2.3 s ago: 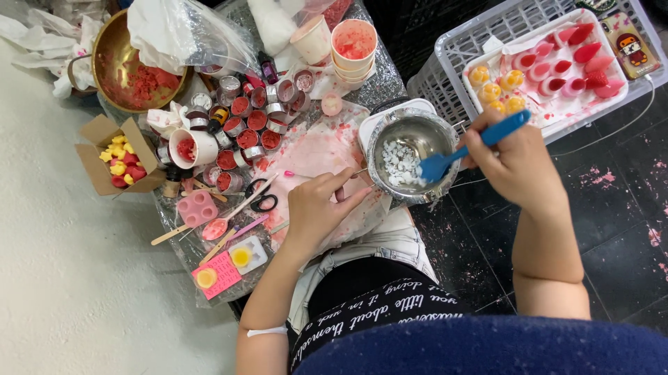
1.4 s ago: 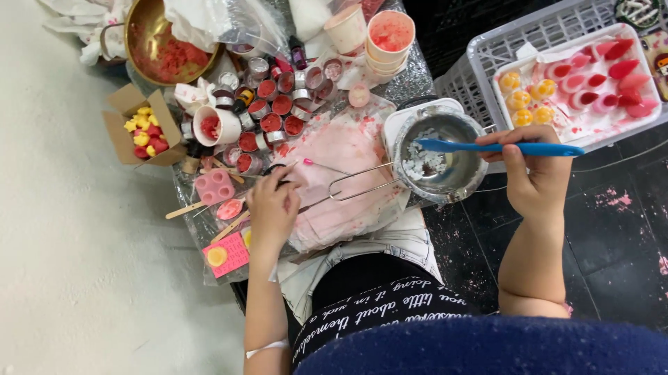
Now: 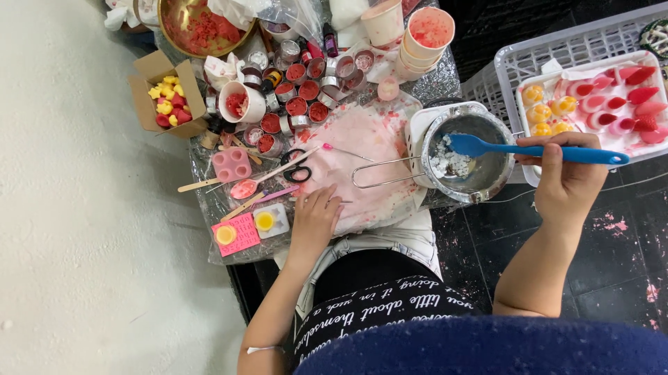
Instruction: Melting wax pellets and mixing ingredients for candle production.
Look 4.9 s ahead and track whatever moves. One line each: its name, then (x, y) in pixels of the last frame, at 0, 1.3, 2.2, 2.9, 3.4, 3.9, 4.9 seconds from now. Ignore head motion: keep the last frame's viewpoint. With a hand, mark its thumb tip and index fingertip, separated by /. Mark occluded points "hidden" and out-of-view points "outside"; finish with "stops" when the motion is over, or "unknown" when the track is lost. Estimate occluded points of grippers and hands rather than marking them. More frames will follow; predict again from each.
blue silicone spatula: (536, 151) (538, 153) (541, 165) (543, 170) (522, 166) (520, 155) (525, 153)
thin dark metal pick: (330, 202) (284, 152) hidden hidden hidden hidden hidden
left hand: (341, 210)/(337, 198) (341, 157)/(344, 146) (317, 167)/(311, 151) (400, 189)/(400, 159) stops
right hand: (553, 141)/(554, 143) (554, 146)/(555, 147) (557, 150)/(562, 156) (539, 167)/(560, 158) (524, 148)/(528, 154) (530, 139)/(530, 150) (514, 158)/(522, 151)

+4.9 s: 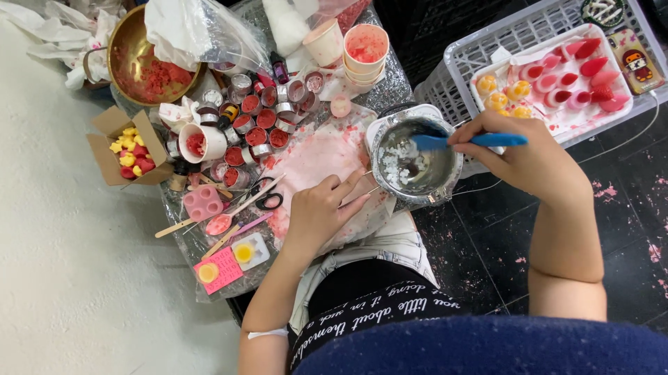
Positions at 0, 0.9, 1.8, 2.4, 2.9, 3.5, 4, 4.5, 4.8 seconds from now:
blue silicone spatula: (469, 141) (441, 152) (487, 138) (443, 152) (485, 139) (462, 140) (470, 141) (502, 148) (459, 149)
right hand: (460, 148)/(466, 139) (448, 149)/(443, 149) (478, 133)/(499, 125) (448, 148)/(444, 146) (475, 142)/(489, 129) (457, 147)/(459, 140) (461, 130)/(469, 133) (514, 131)/(508, 144) (472, 140)/(473, 138)

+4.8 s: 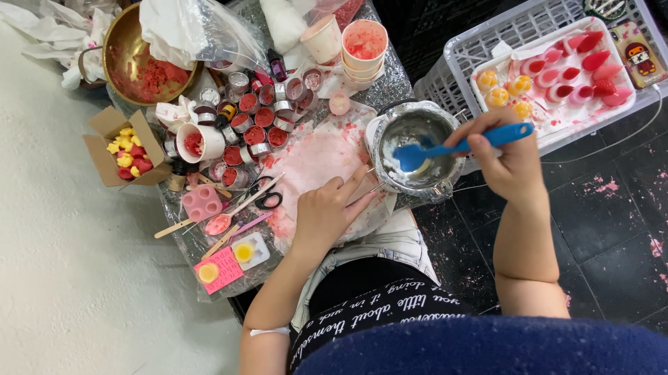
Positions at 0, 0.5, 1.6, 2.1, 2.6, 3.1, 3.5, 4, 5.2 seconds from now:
blue silicone spatula: (462, 145) (478, 158) (467, 148) (465, 146) (462, 147) (464, 149) (476, 139) (469, 129) (462, 131)
right hand: (475, 135)/(476, 134) (489, 141)/(492, 144) (495, 140)/(488, 155) (495, 122)/(486, 150) (490, 121)/(486, 150) (486, 116)/(483, 148) (485, 128)/(500, 121) (470, 129)/(491, 123) (471, 131)/(474, 126)

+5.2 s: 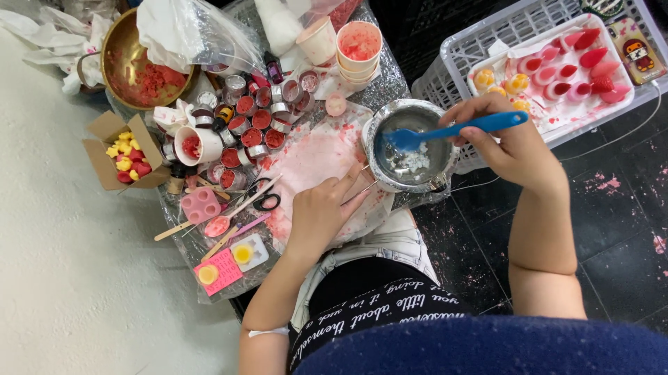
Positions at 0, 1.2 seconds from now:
blue silicone spatula: (455, 129) (465, 150)
right hand: (465, 129)/(467, 125) (476, 129)/(479, 134)

